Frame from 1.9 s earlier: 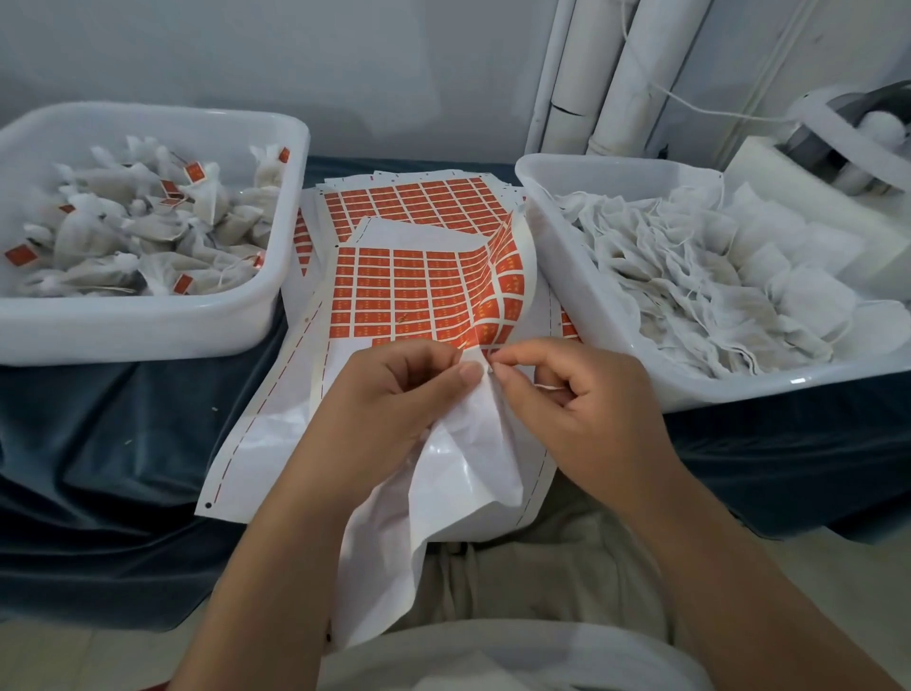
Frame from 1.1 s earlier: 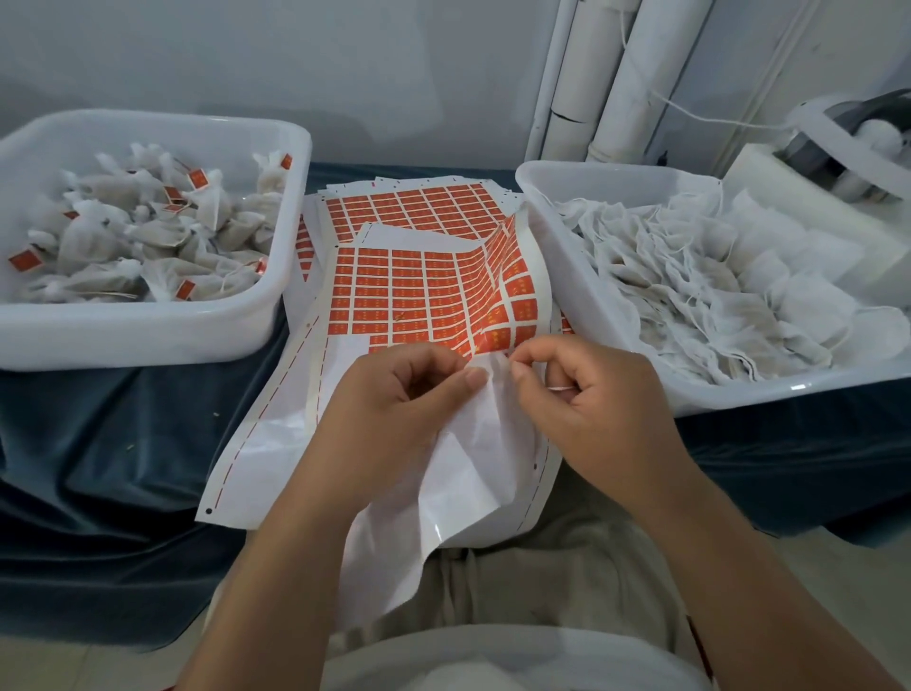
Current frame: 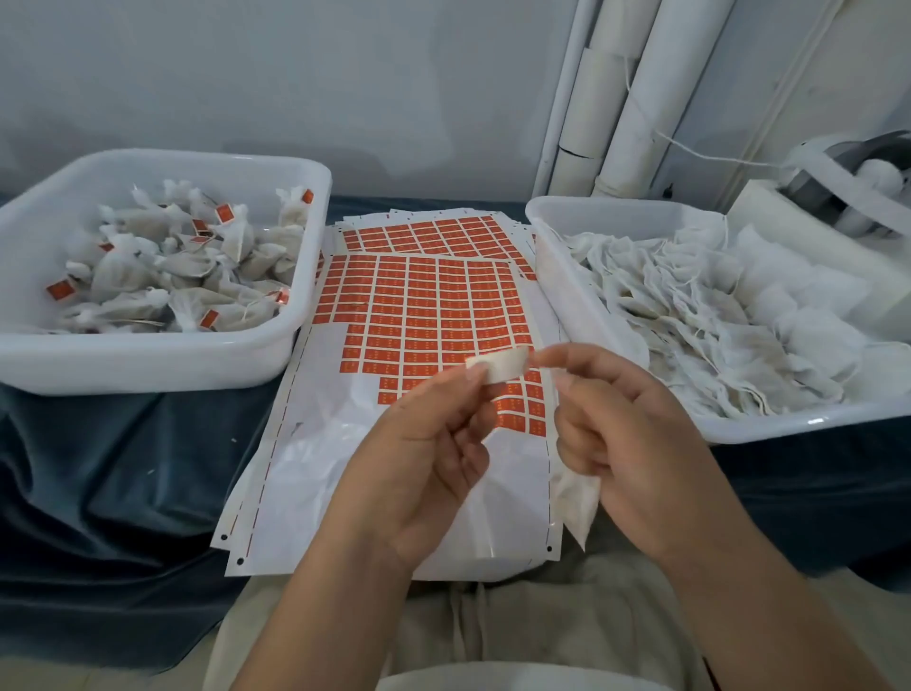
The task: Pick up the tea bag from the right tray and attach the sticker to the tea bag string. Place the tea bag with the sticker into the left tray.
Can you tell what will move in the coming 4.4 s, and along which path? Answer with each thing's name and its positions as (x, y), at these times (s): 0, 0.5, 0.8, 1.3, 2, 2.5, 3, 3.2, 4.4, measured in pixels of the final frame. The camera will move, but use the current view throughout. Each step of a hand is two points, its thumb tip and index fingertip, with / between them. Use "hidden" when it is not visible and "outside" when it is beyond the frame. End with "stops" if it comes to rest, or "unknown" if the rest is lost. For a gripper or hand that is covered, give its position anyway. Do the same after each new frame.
white tea bag with string: (575, 499) (507, 467) (525, 515) (509, 501) (452, 489) (445, 492) (446, 500) (448, 502) (305, 364)
small orange sticker: (500, 365) (509, 389) (524, 407) (543, 424) (526, 410) (518, 414) (529, 427) (530, 430) (336, 259)
left hand: (491, 365)/(496, 362) (505, 382)/(508, 398) (516, 391)/(517, 410) (531, 402)/(530, 419) (509, 373)/(518, 412) (501, 383)/(517, 401) (522, 411)/(515, 425) (526, 416)/(522, 434) (328, 254)/(328, 253)
right hand: (559, 381)/(530, 368) (519, 415)/(497, 368) (541, 390)/(516, 351) (535, 389)/(517, 358) (537, 380)/(521, 354) (535, 384)/(512, 357) (533, 381)/(507, 360) (538, 379)/(506, 357) (565, 375)/(499, 414)

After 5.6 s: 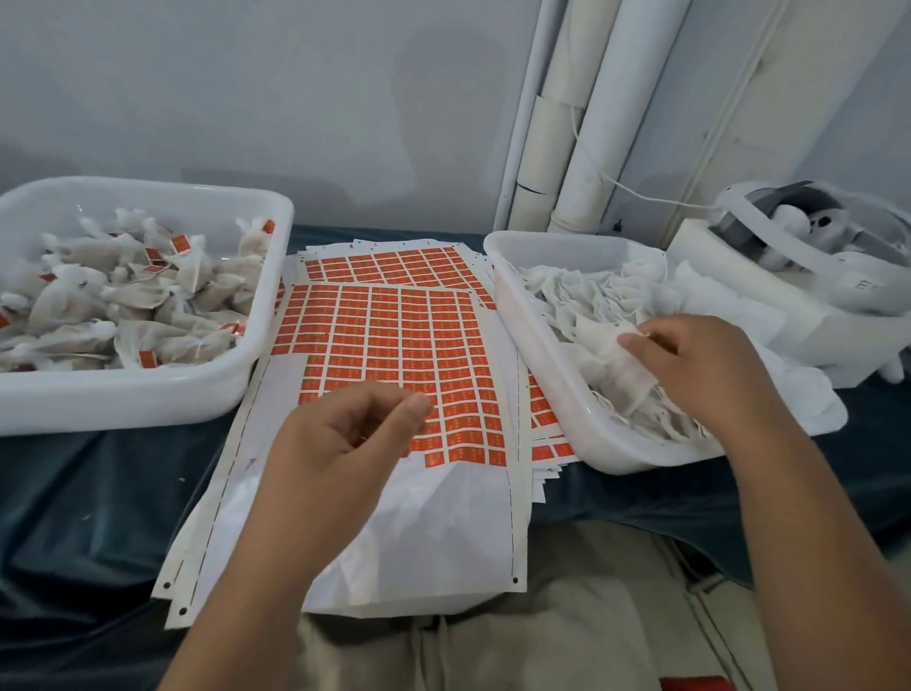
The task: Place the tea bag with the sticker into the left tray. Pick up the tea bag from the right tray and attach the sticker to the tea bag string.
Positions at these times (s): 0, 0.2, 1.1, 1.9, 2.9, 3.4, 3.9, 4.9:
white tea bag with string: (621, 363) (626, 375) (524, 447) (439, 461) (464, 505) (455, 470) (432, 446) (447, 505)
left hand: (413, 398)/(428, 418) (450, 420)/(456, 445) (589, 510)/(516, 370) (447, 399)/(482, 419) (496, 468)/(523, 470) (475, 437)/(502, 427) (454, 423)/(459, 458) (470, 456)/(511, 489)
right hand: (622, 335)/(646, 368) (620, 334)/(633, 342) (526, 396)/(520, 329) (505, 434)/(512, 471) (571, 389)/(598, 413) (498, 413)/(487, 440) (479, 454)/(478, 463) (474, 449)/(461, 456)

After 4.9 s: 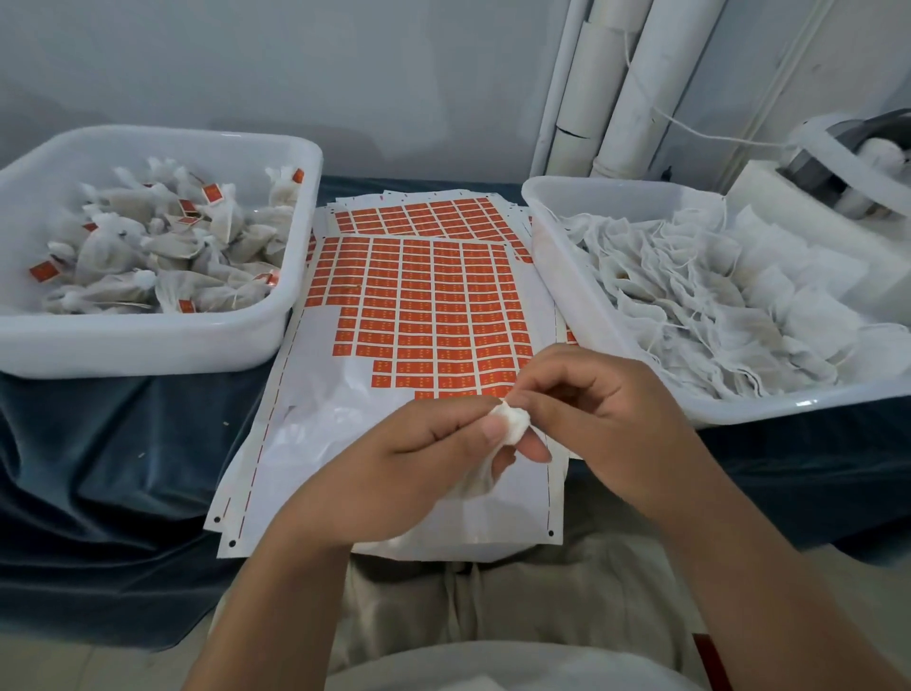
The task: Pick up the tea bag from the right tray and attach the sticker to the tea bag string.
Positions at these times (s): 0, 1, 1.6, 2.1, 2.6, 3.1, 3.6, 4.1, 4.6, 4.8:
white tea bag with string: (487, 453) (482, 456) (478, 477) (468, 451) (473, 440) (502, 437) (489, 413) (489, 428) (485, 421) (486, 429)
left hand: (512, 403)/(554, 439) (490, 392)/(530, 432) (510, 418)/(526, 470) (491, 390)/(515, 439) (484, 379)/(526, 434) (502, 373)/(535, 363) (506, 358)/(543, 375) (520, 375)/(533, 368) (511, 372)/(520, 392) (510, 377)/(521, 404)
right hand: (516, 397)/(502, 405) (540, 409)/(532, 421) (532, 424)/(522, 449) (529, 409)/(517, 408) (535, 413)/(523, 429) (538, 414)/(535, 432) (516, 407)/(514, 425) (561, 361)/(559, 367) (556, 348)/(565, 360) (552, 350)/(560, 360)

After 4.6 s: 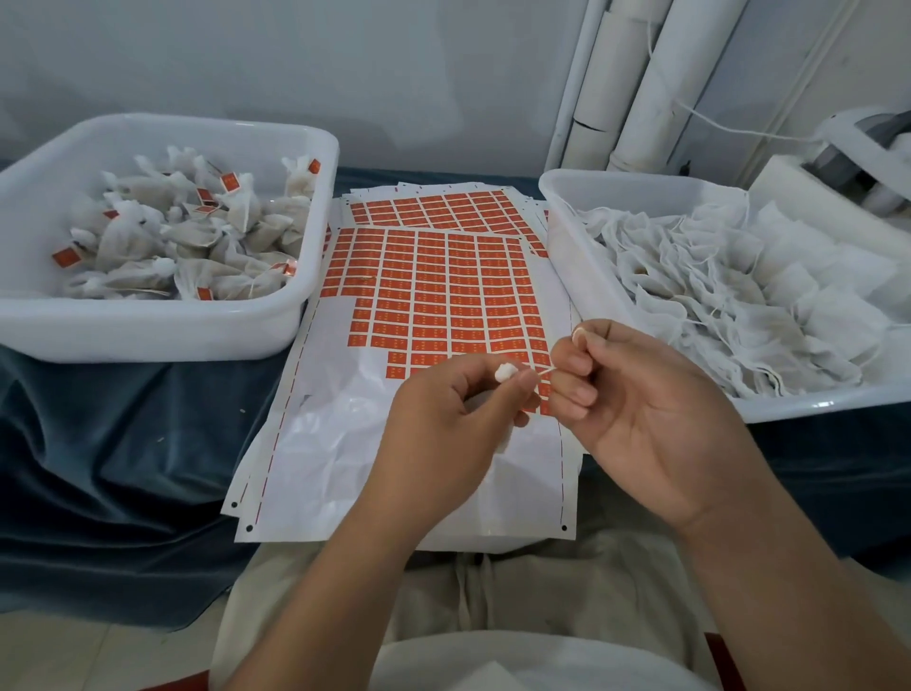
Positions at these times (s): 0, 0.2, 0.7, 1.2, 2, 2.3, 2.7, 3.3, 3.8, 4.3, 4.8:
sheet of orange stickers: (427, 366) (427, 366) (427, 366) (427, 366) (426, 366) (435, 371) (446, 382) (456, 388) (448, 382) (440, 373) (440, 373)
white tea bag with string: (503, 413) (503, 422) (522, 423) (560, 440) (539, 437) (534, 436) (551, 448) (582, 471) (596, 468) (614, 478) (548, 450)
small orange sticker: hidden hidden hidden hidden (502, 421) (504, 415) (506, 384) (523, 368) (528, 374) (523, 367) (487, 352)
left hand: (529, 365)/(537, 385) (528, 370)/(539, 397) (546, 418)/(550, 428) (573, 434)/(560, 397) (480, 420)/(466, 385) (464, 397)/(462, 395) (474, 395)/(471, 390) (495, 425)/(498, 405) (475, 403)/(475, 388) (512, 325)/(541, 354) (479, 327)/(504, 331)
right hand: (576, 342)/(586, 354) (571, 343)/(580, 353) (523, 381)/(512, 409) (551, 384)/(591, 443) (490, 423)/(495, 389) (481, 430)/(484, 393) (522, 380)/(523, 370) (515, 369)/(521, 388) (538, 377)/(532, 394) (543, 377)/(530, 402) (545, 366)/(500, 365)

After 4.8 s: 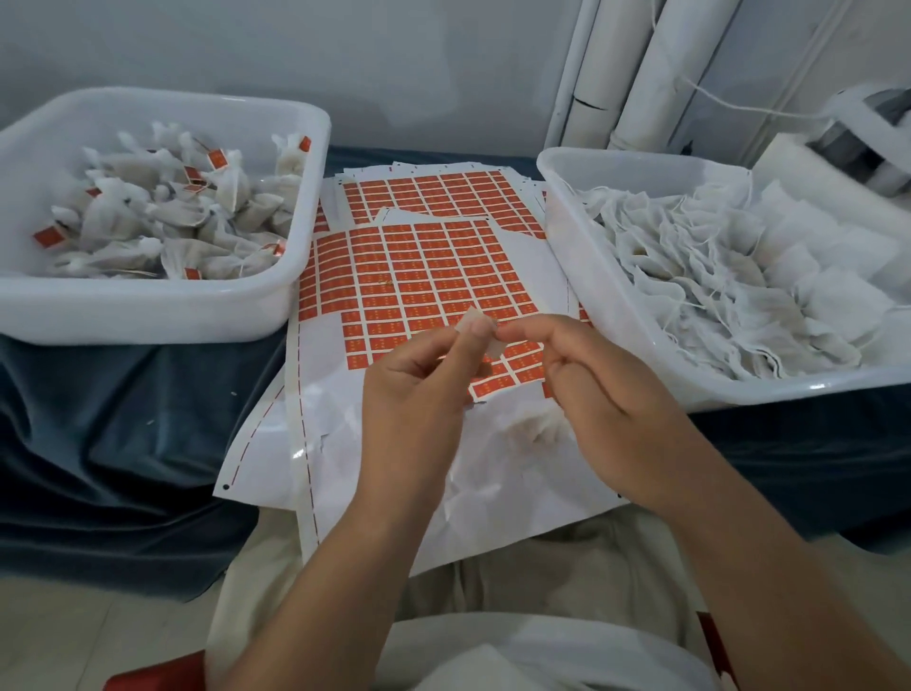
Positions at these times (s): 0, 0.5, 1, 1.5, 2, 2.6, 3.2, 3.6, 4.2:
white tea bag with string: (544, 432) (534, 447) (487, 432) (482, 431) (494, 463) (513, 435) (514, 441) (514, 457) (516, 453)
small orange sticker: (481, 332) (497, 370) (456, 342) (452, 335) (491, 350) (514, 355) (518, 345) (531, 353) (539, 385)
left hand: (474, 305)/(499, 310) (477, 347)/(519, 375) (440, 322)/(472, 349) (427, 312)/(459, 338) (481, 327)/(494, 331) (507, 332)/(534, 343) (493, 341)/(514, 349) (514, 349)/(527, 365) (521, 358)/(530, 382)
right hand: (541, 346)/(495, 345) (543, 358)/(489, 306) (510, 433)/(497, 424) (506, 417)/(503, 434) (504, 438)/(503, 458) (541, 371)/(527, 390) (537, 378)/(526, 382) (537, 373)/(548, 378) (547, 355)/(555, 370)

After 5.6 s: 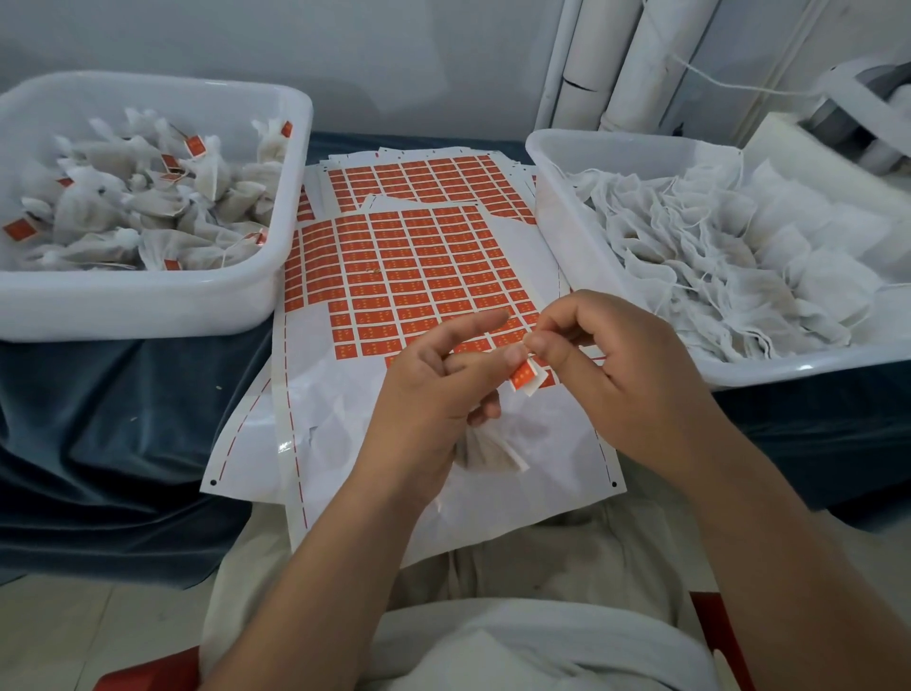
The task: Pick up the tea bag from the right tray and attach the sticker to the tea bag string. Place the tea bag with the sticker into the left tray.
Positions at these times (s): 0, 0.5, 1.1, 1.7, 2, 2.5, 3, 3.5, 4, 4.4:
white tea bag with string: (487, 446) (474, 430) (469, 428) (346, 318) (190, 192) hidden hidden hidden hidden hidden
small orange sticker: (528, 375) (516, 368) (503, 351) (353, 207) (212, 102) hidden hidden hidden hidden hidden
white tea bag with string: hidden hidden hidden hidden hidden hidden (658, 285) (678, 228) (489, 362) (488, 369)
left hand: (525, 343)/(514, 312) (509, 336)/(485, 322) (499, 329)/(502, 305) (335, 185)/(351, 212) (186, 65)/(215, 116) (265, 107)/(289, 158) (510, 331)/(505, 372) (534, 322)/(528, 313) (492, 305)/(486, 324) (532, 318)/(534, 310)
right hand: (534, 329)/(533, 339) (526, 312)/(509, 335) (509, 345)/(506, 387) (530, 328)/(481, 361) (512, 352)/(474, 400) (506, 361)/(498, 394) (659, 279)/(669, 285) (714, 194)/(691, 227) (542, 320)/(535, 349) (563, 323)/(579, 357)

